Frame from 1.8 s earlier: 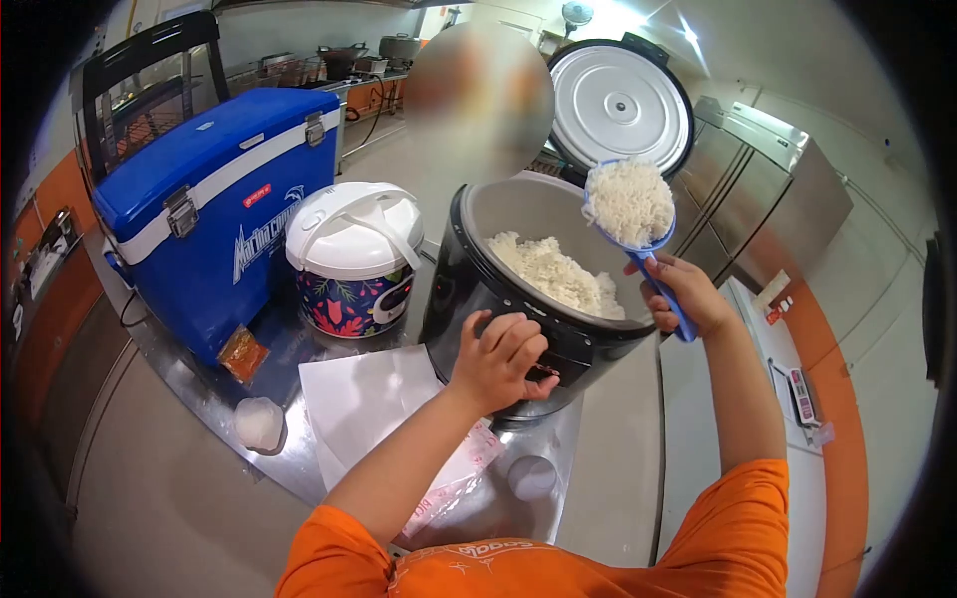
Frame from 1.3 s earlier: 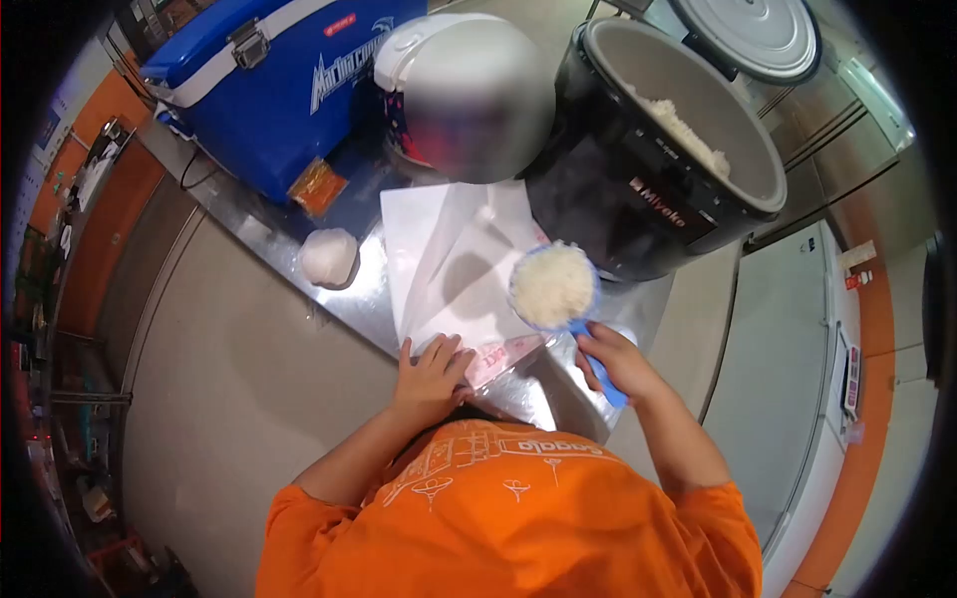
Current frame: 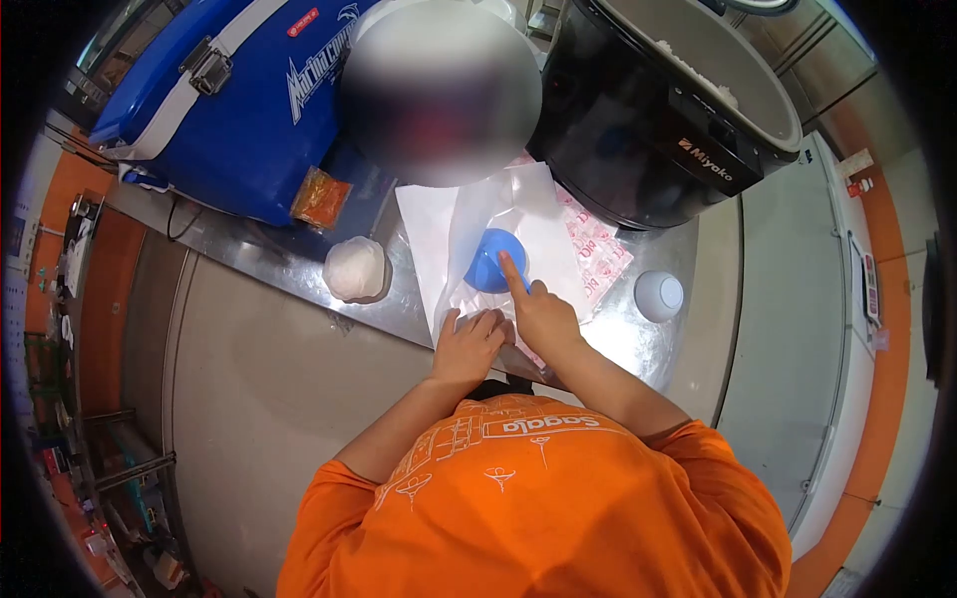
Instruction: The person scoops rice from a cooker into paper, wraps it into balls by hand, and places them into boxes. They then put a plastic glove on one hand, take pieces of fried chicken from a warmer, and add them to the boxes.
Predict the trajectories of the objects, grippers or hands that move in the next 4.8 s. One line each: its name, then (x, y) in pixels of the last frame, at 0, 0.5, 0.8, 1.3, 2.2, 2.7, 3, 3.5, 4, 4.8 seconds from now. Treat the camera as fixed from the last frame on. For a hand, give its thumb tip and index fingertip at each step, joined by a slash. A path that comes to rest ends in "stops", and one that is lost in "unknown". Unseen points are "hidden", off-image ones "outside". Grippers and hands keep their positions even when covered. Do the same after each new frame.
blue plastic rice scoop: (498, 263) (580, 133) (740, 9) (692, 67) hidden hidden hidden hidden hidden hidden
white paper rice wrapper: (508, 254) (497, 258) (506, 259) (499, 263) (504, 293) (492, 275) (494, 271) (490, 261) (480, 272) (498, 278)
scooped mound of rice: hidden (493, 263) (493, 263) (493, 263) (488, 294) (483, 271) (490, 268) (490, 268) (480, 268) hidden
left hand: (496, 343)/(502, 326) (497, 351)/(508, 324) (465, 352)/(474, 326) (458, 337)/(456, 324) (453, 360)/(460, 352) (430, 279)/(417, 268) (494, 329)/(485, 297) (501, 324)/(494, 290) (500, 327)/(492, 290) (451, 296)/(463, 287)
right hand: (515, 313)/(505, 254) (632, 217)/(651, 157) (785, 45)/outside (568, 308)/(561, 297) (562, 337)/(575, 297) (550, 272)/(555, 289) (551, 279)/(560, 287) (501, 204)/(504, 194) (493, 271)/(475, 223) (527, 304)/(512, 274)

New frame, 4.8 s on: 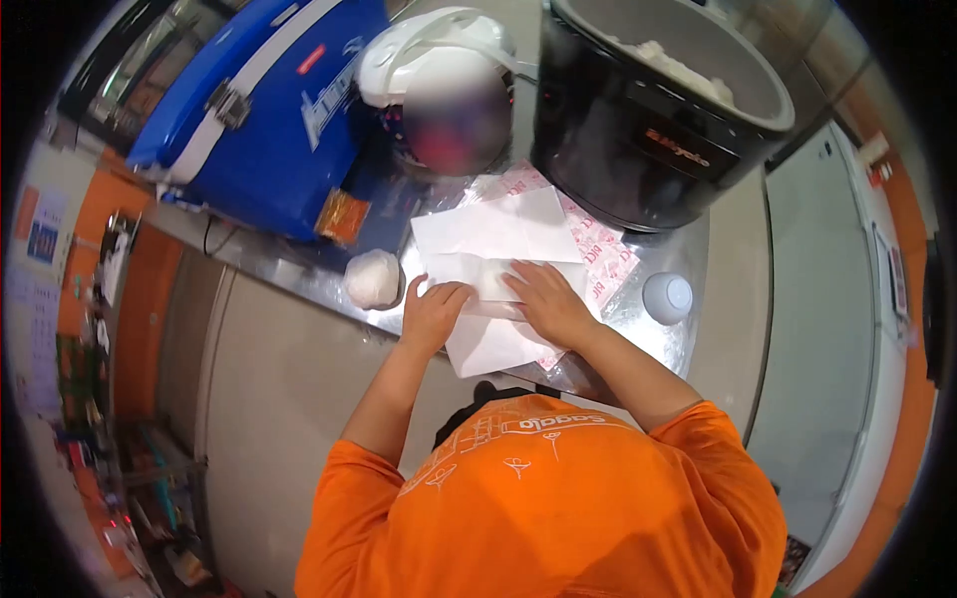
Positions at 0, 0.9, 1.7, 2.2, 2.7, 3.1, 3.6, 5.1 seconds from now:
white paper rice wrapper: (493, 281) (505, 289) (530, 277) (536, 275) (538, 269) (529, 272) (538, 254) (392, 226)
left hand: (456, 301)/(467, 292) (467, 291)/(471, 283) (507, 301)/(509, 296) (507, 300)/(509, 295) (507, 300)/(508, 293) (505, 302)/(508, 292) (476, 284)/(486, 266) (513, 279)/(494, 226)
right hand: (528, 308)/(511, 279) (545, 327)/(541, 304) (561, 256)/(560, 245) (572, 264)/(568, 260) (560, 246)/(559, 245) (529, 280)/(534, 242) (539, 249)/(532, 230) (776, 98)/(768, 72)

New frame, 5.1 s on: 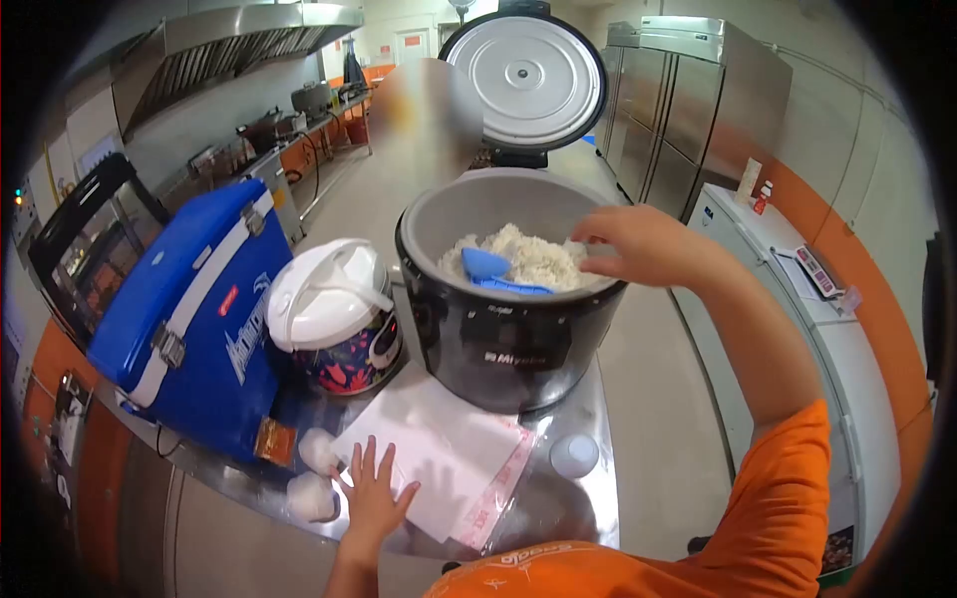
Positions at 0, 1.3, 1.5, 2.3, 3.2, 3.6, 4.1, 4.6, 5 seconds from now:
blue plastic rice scoop: (493, 271) (409, 262) (410, 195) (540, 251) (537, 268) (545, 284) (556, 279) (556, 278) (538, 288)
scooped mound of rice: hidden hidden hidden hidden (498, 266) (496, 280) (491, 271) (483, 281) (471, 283)
left hand: (420, 488)/(394, 449) (492, 281)/(495, 261) (491, 249)/(485, 236) (538, 365)/(521, 353) (540, 353)/(515, 353) stops
right hand: (584, 276)/(576, 249) (481, 241)/(468, 181) (506, 267)/(485, 232) (558, 233)/(554, 223) (543, 264)/(552, 258) (540, 270)/(546, 260) (548, 264)/(560, 260) (530, 271)/(537, 258) (523, 283)/(528, 267)

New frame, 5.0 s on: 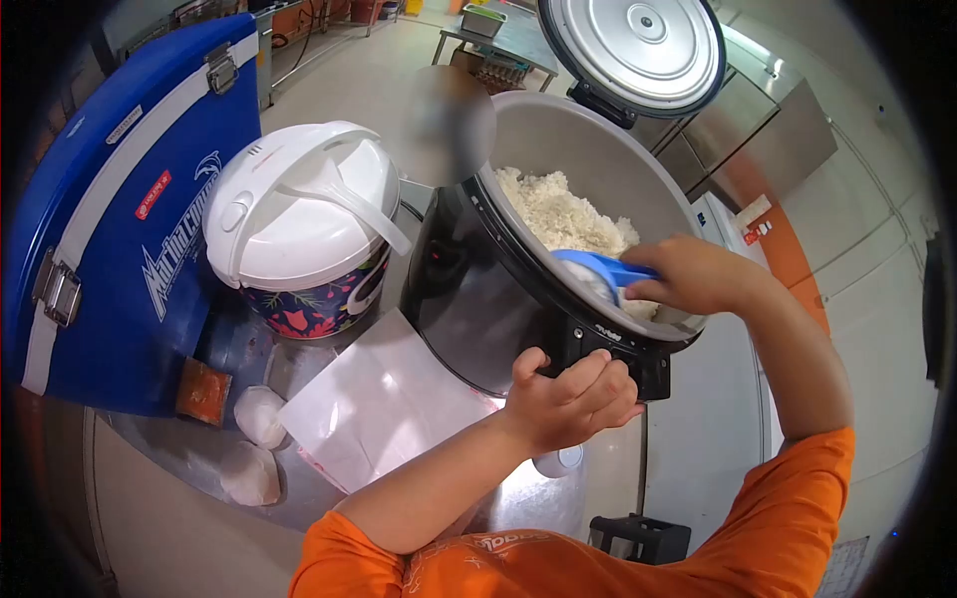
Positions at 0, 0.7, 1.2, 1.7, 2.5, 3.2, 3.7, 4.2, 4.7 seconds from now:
blue plastic rice scoop: (595, 275) (702, 229) (472, 430) (394, 435) (400, 436) (727, 161) (623, 322) stops
white paper rice wrapper: (381, 407) (381, 407) (381, 407) (381, 407) (381, 407) (400, 405) (391, 403) (384, 416) (383, 443)
scooped mound of rice: (586, 283) (715, 201) (457, 420) (396, 461) (396, 461) (396, 461) (396, 461) (396, 461) (408, 485)
left hand: (639, 401)/(615, 391) (619, 415)/(624, 390) (429, 543)/(416, 515) (414, 549)/(408, 525) (413, 547)/(405, 528) (392, 549)/(397, 539) (392, 543)/(385, 537) (413, 519)/(413, 511) (422, 555)/(429, 546)
right hand: (630, 294)/(626, 266) (728, 279)/(703, 284) (488, 479)/(480, 468) (439, 485)/(429, 448) (453, 481)/(426, 457) (799, 285)/(829, 236) (479, 504)/(467, 497) (476, 499)/(479, 495) (469, 531)/(467, 501)

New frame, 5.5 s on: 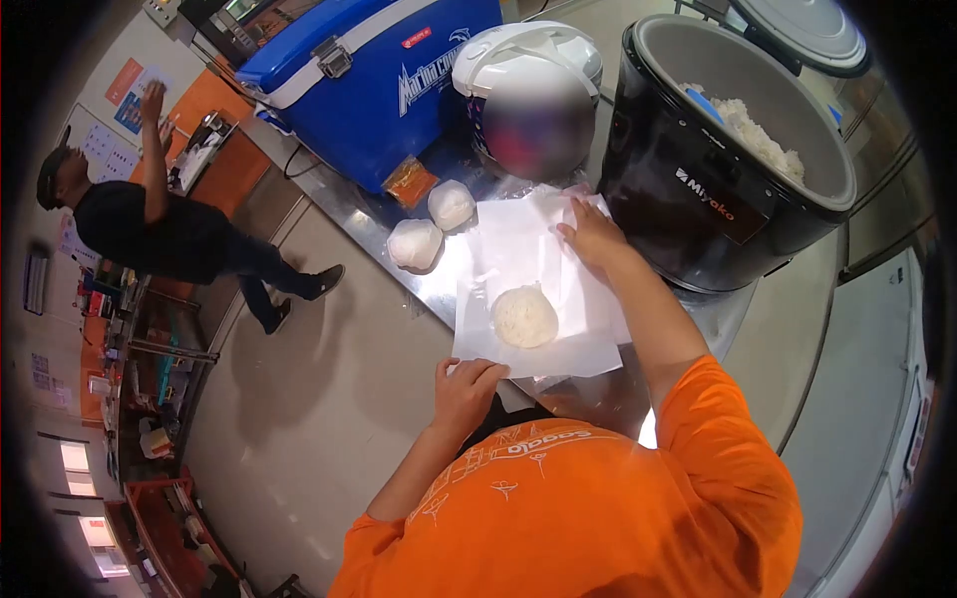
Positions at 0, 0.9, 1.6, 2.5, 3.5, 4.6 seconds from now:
white paper rice wrapper: (531, 299) (548, 311) (520, 278) (488, 307) (512, 301) (523, 311)
scooped mound of rice: (525, 317) (526, 321) (525, 297) (520, 305) (521, 305) hidden
left hand: (491, 377)/(502, 371) (467, 339)/(471, 337) (532, 360)/(530, 327) (533, 359)/(534, 322) (534, 357)/(534, 322) (485, 335)/(495, 325)
right hand: (561, 228)/(574, 199) (586, 388)/(580, 366) (588, 290)/(591, 277) (523, 281)/(530, 267) (546, 261)/(554, 244) (550, 330)/(532, 305)

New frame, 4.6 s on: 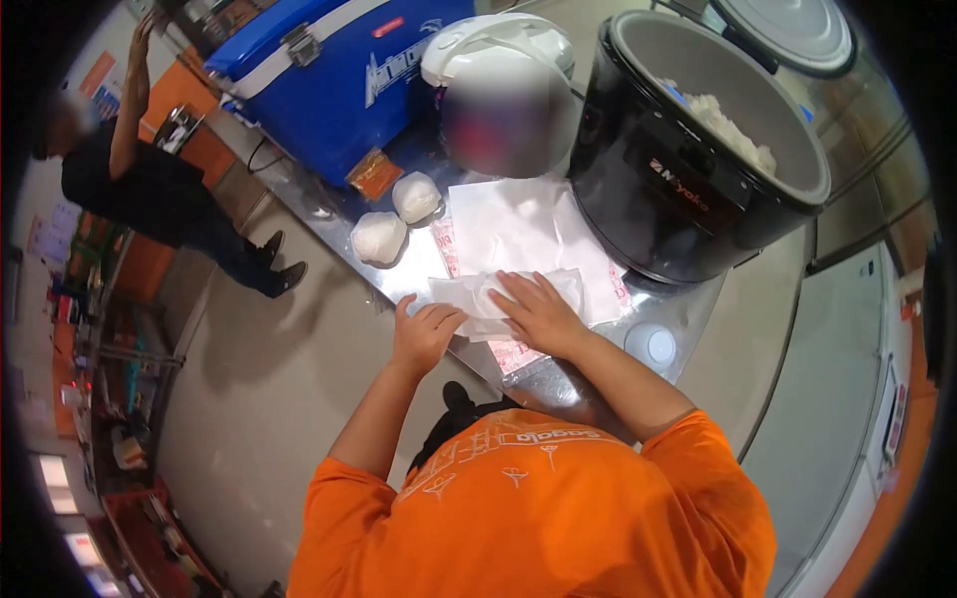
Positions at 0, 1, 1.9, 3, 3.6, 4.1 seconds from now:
white paper rice wrapper: (493, 303) (494, 305) (498, 308) (497, 295) (544, 306) (579, 295)
left hand: (452, 329)/(462, 319) (460, 319)/(459, 306) (462, 332)/(470, 319) (477, 329)/(476, 319) (515, 310)/(480, 252) (474, 272)/(459, 218)
right hand: (518, 323)/(500, 297) (539, 321)/(529, 308) (539, 295)/(537, 288) (493, 322)/(513, 257) (560, 290)/(538, 278) (613, 286)/(566, 269)

